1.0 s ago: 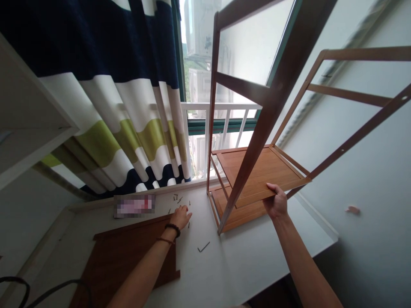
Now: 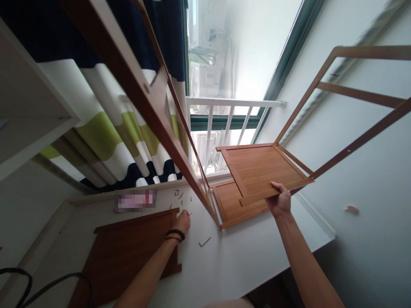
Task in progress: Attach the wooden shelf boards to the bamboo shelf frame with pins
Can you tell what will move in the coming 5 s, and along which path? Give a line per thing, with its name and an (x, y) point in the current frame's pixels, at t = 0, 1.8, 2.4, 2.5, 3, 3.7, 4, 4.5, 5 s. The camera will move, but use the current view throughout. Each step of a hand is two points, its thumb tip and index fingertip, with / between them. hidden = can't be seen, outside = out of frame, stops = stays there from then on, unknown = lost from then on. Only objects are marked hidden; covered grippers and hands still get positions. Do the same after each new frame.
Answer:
wooden shelf board: (263, 172) (270, 169) (273, 168) (274, 168) (273, 168) (274, 168) (276, 168) stops
bamboo ladder-shaped side frame: (168, 115) hidden (247, 111) (253, 112) (255, 110) (252, 109) (247, 108) (239, 107) (240, 107)
small metal screw pin: hidden hidden (251, 183) (252, 187) (251, 196) (255, 198) (256, 196) (255, 196) (257, 198)
right hand: (272, 183)/(273, 182) (278, 181)/(280, 181) (283, 179)/(285, 178) stops

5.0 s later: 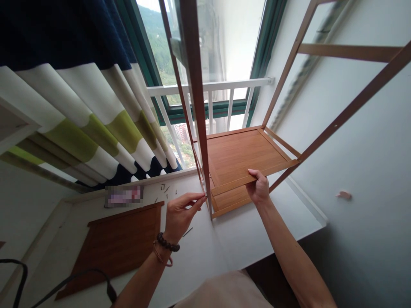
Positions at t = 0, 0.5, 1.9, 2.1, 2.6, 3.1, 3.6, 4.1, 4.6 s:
bamboo ladder-shaped side frame: (191, 92) (194, 92) (191, 90) (196, 92) (197, 93) (196, 92) (183, 92) (185, 92) (194, 94)

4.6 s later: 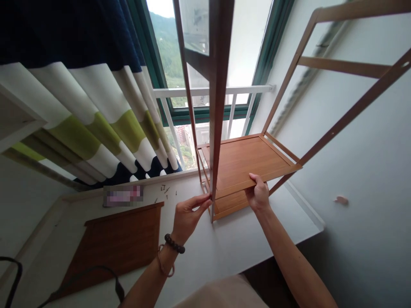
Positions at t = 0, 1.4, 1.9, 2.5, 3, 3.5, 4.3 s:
L-shaped metal hex key: hidden (187, 195) (190, 203) (201, 201) stops
left hand: (211, 203)/(211, 196) (183, 197)/(185, 197) (187, 205)/(188, 202) (195, 208)/(196, 203) (195, 209)/(196, 204) (196, 210)/(197, 205) (196, 207)/(198, 202)

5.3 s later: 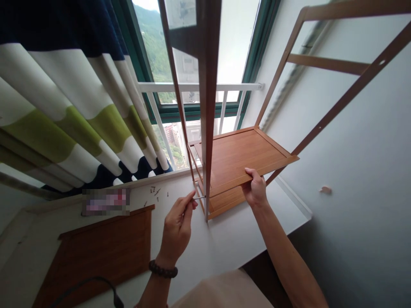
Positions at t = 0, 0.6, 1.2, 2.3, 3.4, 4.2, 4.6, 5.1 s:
bamboo ladder-shaped side frame: (192, 87) (187, 91) (160, 100) (196, 88) (196, 87) (185, 89) (181, 88) (178, 89)
left hand: (193, 207)/(197, 192) (193, 206)/(193, 200) (188, 204)/(187, 194) (190, 210)/(187, 199) (192, 207)/(187, 200) (187, 210)/(184, 198) (187, 211)/(185, 206) (188, 208)/(180, 199)

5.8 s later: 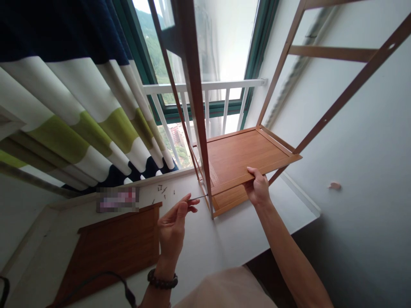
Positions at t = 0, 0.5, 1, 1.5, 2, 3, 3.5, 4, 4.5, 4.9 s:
bamboo ladder-shaped side frame: (186, 86) (188, 86) (188, 86) (187, 86) (190, 87) (197, 88) stops
left hand: (187, 205)/(188, 196) (194, 206)/(191, 203) (193, 204)/(190, 201) (192, 205)/(191, 202) (189, 206)/(186, 196) (192, 205)/(190, 196) (192, 206)/(189, 201) (194, 207)/(189, 203) (198, 202)/(198, 195) (192, 202)/(196, 197)

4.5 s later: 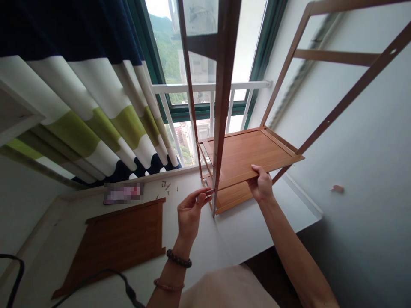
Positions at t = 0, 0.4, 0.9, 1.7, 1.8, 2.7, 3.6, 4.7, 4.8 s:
left hand: (203, 196)/(203, 189) (198, 195)/(201, 192) (210, 198)/(210, 194) (211, 197)/(211, 196) (210, 198)/(211, 196) (215, 199)/(215, 197) (209, 195)/(210, 194) stops

